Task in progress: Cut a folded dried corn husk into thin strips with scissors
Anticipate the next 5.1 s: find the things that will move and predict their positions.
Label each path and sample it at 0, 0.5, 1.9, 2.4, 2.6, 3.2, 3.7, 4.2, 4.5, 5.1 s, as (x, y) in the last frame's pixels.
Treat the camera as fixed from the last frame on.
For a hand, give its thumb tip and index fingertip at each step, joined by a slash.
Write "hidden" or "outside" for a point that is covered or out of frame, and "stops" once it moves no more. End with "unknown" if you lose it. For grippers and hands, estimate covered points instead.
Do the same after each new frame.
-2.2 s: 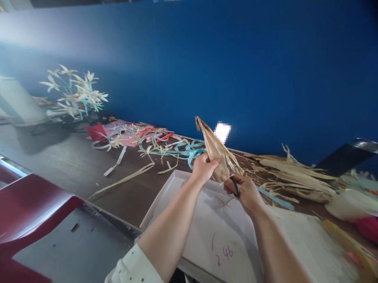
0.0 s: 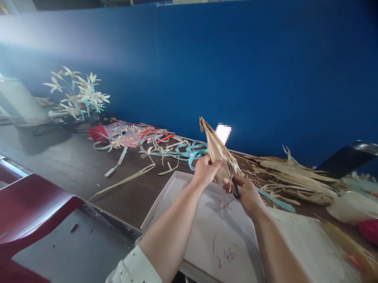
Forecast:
folded dried corn husk: (217, 153) (200, 146) (219, 154) (220, 152) (222, 152) (214, 145) (209, 146) (209, 147) (208, 147) (211, 152)
black-handled scissors: (233, 182) (237, 177) (243, 173) (244, 172) (245, 172) (236, 181) (229, 184) stops
left hand: (221, 161)/(219, 162) (206, 153)/(204, 154) (223, 163)/(221, 165) (224, 162)/(220, 165) (223, 162)/(221, 165) (214, 157)/(215, 157) (212, 155)/(211, 156) (213, 155)/(212, 155) (211, 155)/(210, 155) (217, 157)/(214, 157)
right hand: (223, 181)/(223, 183) (227, 176)/(228, 171) (230, 176)/(233, 168) (231, 175)/(234, 167) (233, 174)/(236, 168) (228, 179)/(223, 177) (220, 184)/(217, 186) (220, 184)/(217, 183) (222, 186)/(218, 185) (221, 184)/(221, 187)

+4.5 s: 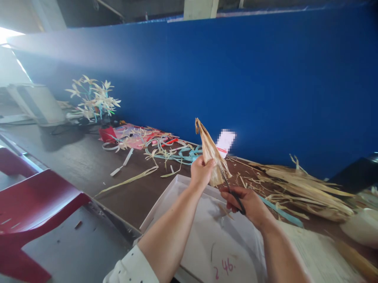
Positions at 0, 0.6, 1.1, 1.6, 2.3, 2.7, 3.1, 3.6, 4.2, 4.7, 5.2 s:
folded dried corn husk: (211, 153) (214, 157) (215, 158) (215, 158) (211, 156) (223, 160) (223, 161) (216, 158) (205, 155) (208, 156) (211, 156)
black-handled scissors: (232, 192) (232, 191) (232, 189) (233, 189) (246, 181) (250, 182) (250, 182) (248, 182) stops
left hand: (213, 160)/(212, 160) (219, 162)/(216, 163) (220, 164)/(218, 163) (220, 164)/(218, 163) (216, 160)/(214, 160) (227, 169)/(225, 167) (230, 170)/(228, 170) (219, 165)/(217, 165) (209, 158)/(208, 162) (212, 163)/(212, 164) (215, 165)/(215, 164)
right hand: (222, 192)/(220, 191) (222, 191)/(222, 194) (223, 191)/(228, 200) (223, 191)/(230, 201) (234, 182)/(235, 175) (238, 181)/(237, 171) (238, 181)/(238, 172) (234, 182)/(236, 171) (234, 185)/(234, 177) (233, 186)/(233, 178) (234, 184)/(236, 176)

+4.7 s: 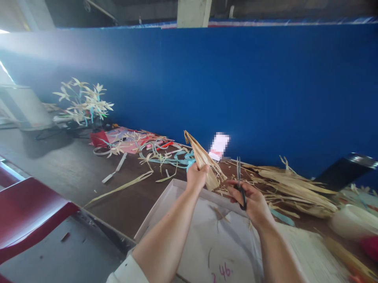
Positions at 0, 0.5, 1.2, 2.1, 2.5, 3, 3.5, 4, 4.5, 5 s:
folded dried corn husk: (203, 159) (206, 159) (219, 159) (221, 157) (219, 154) (197, 146) (203, 146) (202, 147) (200, 147) (196, 150)
black-handled scissors: (240, 186) (241, 185) (245, 182) (244, 182) (245, 182) (223, 191) (226, 189) (227, 189) (226, 188) (223, 189)
left hand: (207, 166)/(207, 167) (210, 168)/(210, 167) (223, 175)/(221, 179) (223, 176)/(221, 180) (220, 172)/(218, 177) (208, 162)/(207, 168) (213, 164)/(213, 167) (214, 164)/(213, 170) (213, 164)/(213, 169) (213, 162)/(212, 164)
right hand: (228, 189)/(228, 181) (229, 187)/(230, 178) (232, 183)/(234, 176) (231, 183)/(235, 176) (233, 181)/(234, 177) (216, 191)/(213, 192) (218, 188)/(215, 187) (220, 186)/(215, 185) (219, 186)/(215, 185) (215, 190)/(213, 188)

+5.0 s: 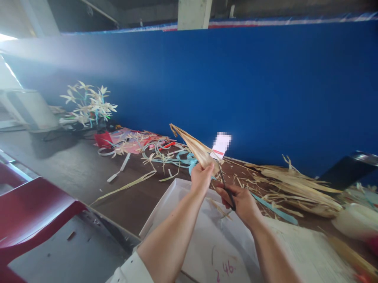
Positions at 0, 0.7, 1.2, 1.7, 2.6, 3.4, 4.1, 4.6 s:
folded dried corn husk: (198, 150) (203, 152) (205, 151) (205, 152) (210, 154) (211, 155) (216, 155) (216, 155)
right hand: (218, 189)/(216, 187) (220, 186)/(217, 187) (219, 189)/(217, 188) (218, 189)/(217, 189) (219, 188)/(217, 188) (218, 188)/(216, 187) (220, 189)/(226, 201) (221, 187)/(225, 200)

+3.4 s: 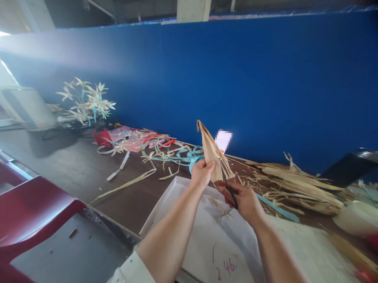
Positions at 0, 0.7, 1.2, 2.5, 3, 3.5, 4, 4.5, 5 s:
folded dried corn husk: (212, 153) (217, 153) (217, 153) (221, 155) (222, 156) (225, 155) (227, 154) (230, 154) (224, 149)
left hand: (216, 161)/(215, 163) (219, 165)/(219, 167) (219, 165)/(219, 168) (219, 167)/(216, 173) (220, 167)/(218, 172) (218, 165)/(216, 170) (217, 164)/(215, 170) (219, 170)/(218, 174) (219, 168)/(217, 171)
right hand: (219, 186)/(217, 185) (221, 187)/(227, 199) (222, 186)/(226, 198) (222, 188)/(220, 185) (224, 188)/(221, 185) (224, 187)/(220, 184) (223, 188)/(220, 186) (227, 184)/(223, 184) (224, 186)/(220, 184)

